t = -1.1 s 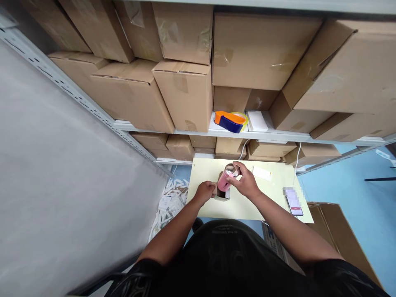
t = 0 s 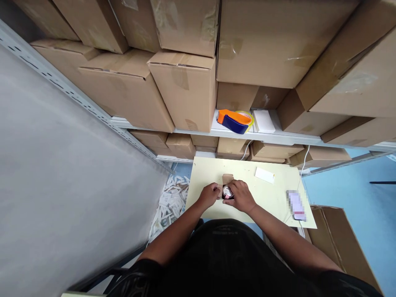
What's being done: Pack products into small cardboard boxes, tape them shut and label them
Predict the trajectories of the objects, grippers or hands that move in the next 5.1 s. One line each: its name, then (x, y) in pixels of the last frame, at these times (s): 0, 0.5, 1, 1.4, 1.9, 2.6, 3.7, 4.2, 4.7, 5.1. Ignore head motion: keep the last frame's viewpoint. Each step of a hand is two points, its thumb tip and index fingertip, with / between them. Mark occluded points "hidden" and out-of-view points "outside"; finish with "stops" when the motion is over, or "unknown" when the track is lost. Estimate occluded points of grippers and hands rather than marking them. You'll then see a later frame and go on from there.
small green and white product box: (226, 191) (226, 189) (227, 192) (227, 194) (213, 177) (202, 161) (205, 164) stops
orange and blue tape dispenser: (235, 121) (235, 121) (235, 121) (235, 121) (235, 121) (235, 121) (232, 121) (248, 182) (252, 203) (252, 204)
left hand: (221, 188)/(220, 192) (226, 192)/(224, 177) (224, 198)/(228, 193) (224, 204)/(228, 196) (211, 186)/(208, 172) (200, 171)/(196, 159) (214, 223)/(214, 219) (206, 224)/(208, 221) (207, 228)/(209, 224) (213, 242)/(214, 235)
right hand: (224, 200)/(226, 187) (230, 199)/(233, 184) (232, 199)/(232, 185) (233, 201)/(234, 185) (217, 187)/(216, 175) (207, 176)/(212, 166) (236, 128)/(240, 123) (253, 194)/(252, 190) (254, 214)/(254, 207) (249, 223)/(245, 218)

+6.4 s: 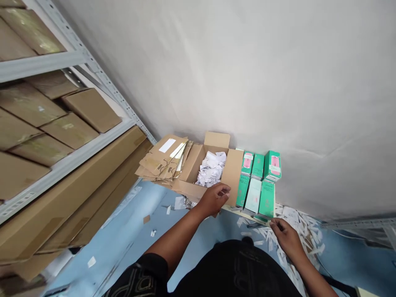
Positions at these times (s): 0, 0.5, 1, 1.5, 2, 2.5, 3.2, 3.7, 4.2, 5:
brown cardboard shipping box with white labels: (162, 154) (162, 154) (159, 155) (153, 152) (167, 113) (315, 160) outside outside outside outside
left hand: (229, 195)/(231, 191) (181, 164)/(176, 158) (168, 168)/(164, 159) (159, 160)/(160, 159) (152, 143)/(151, 137) (270, 191)/(272, 176) outside outside outside outside
right hand: (271, 223)/(270, 222) (262, 201)/(259, 201) (244, 198)/(245, 198) (234, 199)/(237, 200) (260, 235)/(260, 232) outside outside outside outside outside

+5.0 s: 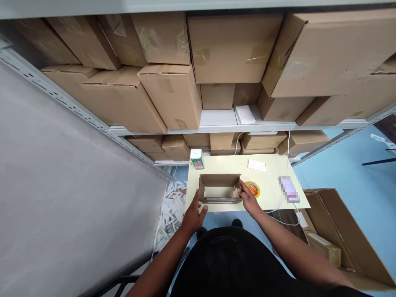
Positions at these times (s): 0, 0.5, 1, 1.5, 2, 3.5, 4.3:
orange and blue tape dispenser: (251, 189) (251, 189) (251, 189) (251, 189) (247, 186) (215, 193) (219, 193)
brown cardboard shipping box with white labels: (220, 188) (218, 194) (219, 194) (220, 194) (221, 192) (215, 202) (217, 200)
left hand: (205, 206)/(199, 191) (202, 198)/(198, 185) (202, 196)/(201, 191) (203, 195)/(202, 193) (205, 195)/(205, 193) (202, 190)/(203, 191) (193, 195)/(194, 195)
right hand: (239, 191)/(239, 181) (236, 193)/(236, 183) (242, 207)/(235, 191) (238, 195)/(240, 189) (247, 193)/(246, 193) (216, 190)/(225, 194) (218, 191)/(227, 194)

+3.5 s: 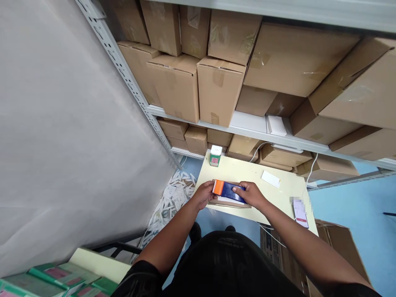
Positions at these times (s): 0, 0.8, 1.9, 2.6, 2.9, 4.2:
orange and blue tape dispenser: (229, 191) (233, 192) (229, 190) (234, 190) (262, 192) (267, 205)
brown cardboard shipping box with white labels: (229, 199) (231, 198) (231, 198) (233, 197) (233, 193) (236, 193)
left hand: (219, 184)/(219, 185) (207, 186)/(208, 187) (224, 207)/(212, 179) (218, 207)/(220, 182) (217, 206)/(220, 180) (219, 200)/(222, 182)
right hand: (233, 188)/(239, 194) (234, 189)/(242, 196) (228, 187)/(236, 193) (229, 187)/(239, 193) (260, 188)/(270, 196) (271, 208)/(270, 213)

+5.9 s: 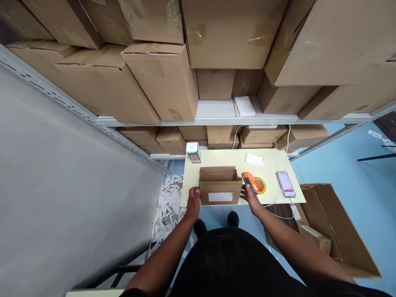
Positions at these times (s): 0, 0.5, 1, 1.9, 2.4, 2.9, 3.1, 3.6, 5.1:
brown cardboard shipping box with white labels: (220, 186) (219, 190) (210, 197) outside outside outside outside outside (219, 186)
wad of crumpled white paper: hidden hidden hidden hidden hidden outside hidden outside (215, 188)
right hand: (247, 183)/(239, 187) (238, 194)/(237, 191) (231, 187)/(228, 187) unknown

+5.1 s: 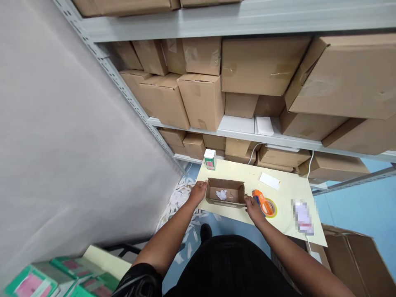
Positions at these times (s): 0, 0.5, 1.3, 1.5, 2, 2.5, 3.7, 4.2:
small green and white product box: (210, 160) (210, 155) (224, 179) (227, 192) (224, 193) (225, 197) (160, 281) outside
brown cardboard shipping box with white labels: (226, 193) (225, 192) (225, 192) (225, 192) (225, 191) (225, 193) (151, 287) outside
left hand: (206, 181)/(206, 184) (214, 157)/(210, 152) (208, 177)/(203, 175) (212, 190)/(210, 188) (209, 192)/(209, 194) (209, 195)/(208, 192) outside outside

